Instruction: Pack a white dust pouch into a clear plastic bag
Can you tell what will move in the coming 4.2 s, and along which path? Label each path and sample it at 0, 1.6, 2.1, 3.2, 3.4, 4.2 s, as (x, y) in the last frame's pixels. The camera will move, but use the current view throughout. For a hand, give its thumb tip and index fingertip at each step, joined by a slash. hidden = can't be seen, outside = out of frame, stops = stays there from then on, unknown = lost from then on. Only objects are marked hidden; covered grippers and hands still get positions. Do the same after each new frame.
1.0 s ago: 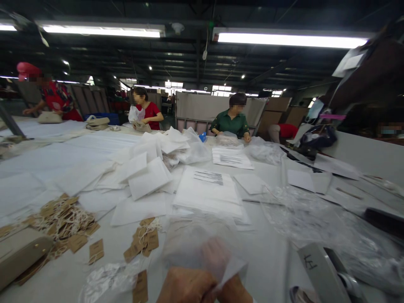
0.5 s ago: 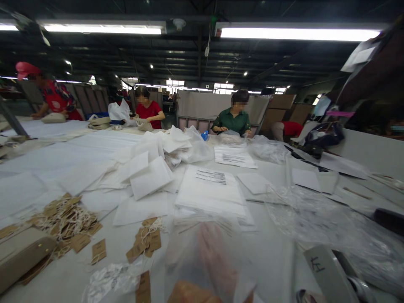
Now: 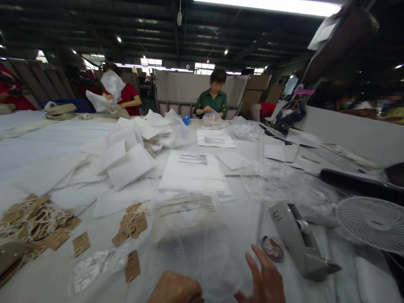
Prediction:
clear plastic bag with printed text: (189, 240) (193, 238) (192, 239) (196, 220) (196, 224) (192, 240)
filled white dust pouch: (187, 223) (192, 224) (194, 219) (194, 215) (195, 218) (192, 237)
left hand: (204, 299)/(195, 301) (183, 268)/(197, 249) (129, 261)/(161, 255) (146, 226)/(150, 224) (149, 214)/(154, 215) (156, 236)/(153, 249)
right hand: (241, 274)/(246, 259) outside/(257, 292) (234, 265)/(218, 263) (243, 229)/(240, 227) (239, 221)/(234, 221) (229, 233)/(235, 232)

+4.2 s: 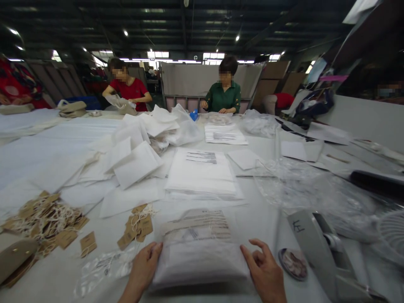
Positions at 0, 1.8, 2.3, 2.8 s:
clear plastic bag with printed text: (199, 248) hidden hidden (191, 245)
right hand: (242, 245)/(248, 242) (372, 286)/(360, 289) outside (309, 292)/(303, 291)

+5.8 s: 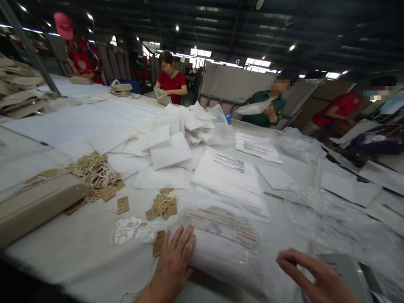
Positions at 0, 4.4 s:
beige handbag with gold clasp: (39, 209) (239, 302)
left hand: (196, 265)/(195, 237) (243, 297)/(224, 275)

